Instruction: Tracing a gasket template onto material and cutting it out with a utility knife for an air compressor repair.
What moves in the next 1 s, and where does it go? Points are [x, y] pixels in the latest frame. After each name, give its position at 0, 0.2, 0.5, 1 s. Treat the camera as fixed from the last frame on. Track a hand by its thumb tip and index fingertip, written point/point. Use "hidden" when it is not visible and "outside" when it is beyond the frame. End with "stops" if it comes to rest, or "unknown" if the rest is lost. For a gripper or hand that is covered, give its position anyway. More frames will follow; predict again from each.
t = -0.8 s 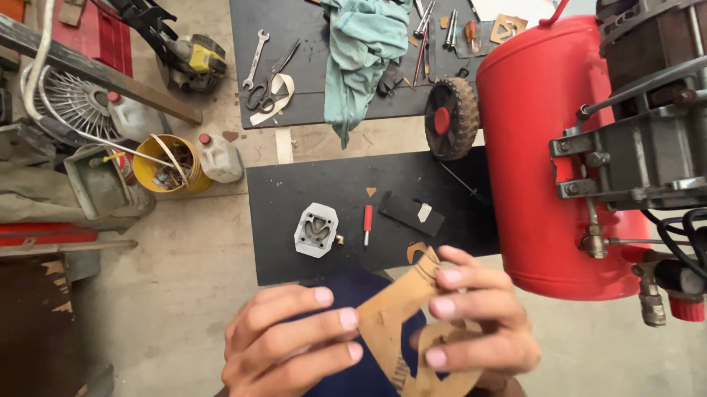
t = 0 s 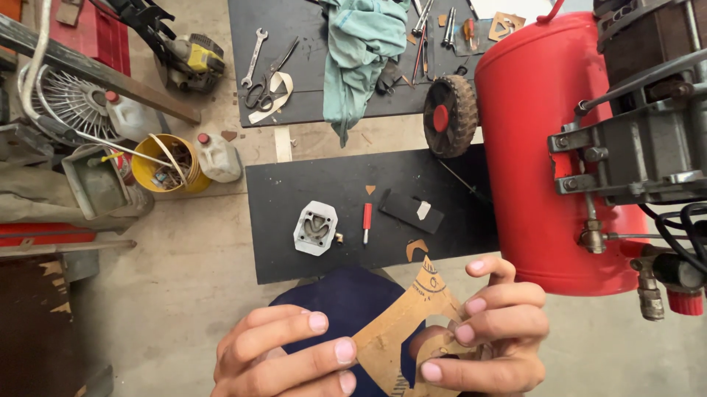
left hand: [345, 368]/[356, 373] [347, 369]/[355, 375] [326, 373]/[348, 369] [326, 371]/[348, 368]
right hand: [457, 380]/[427, 374] [455, 369]/[423, 374] [451, 322]/[415, 379] [437, 315]/[413, 380]

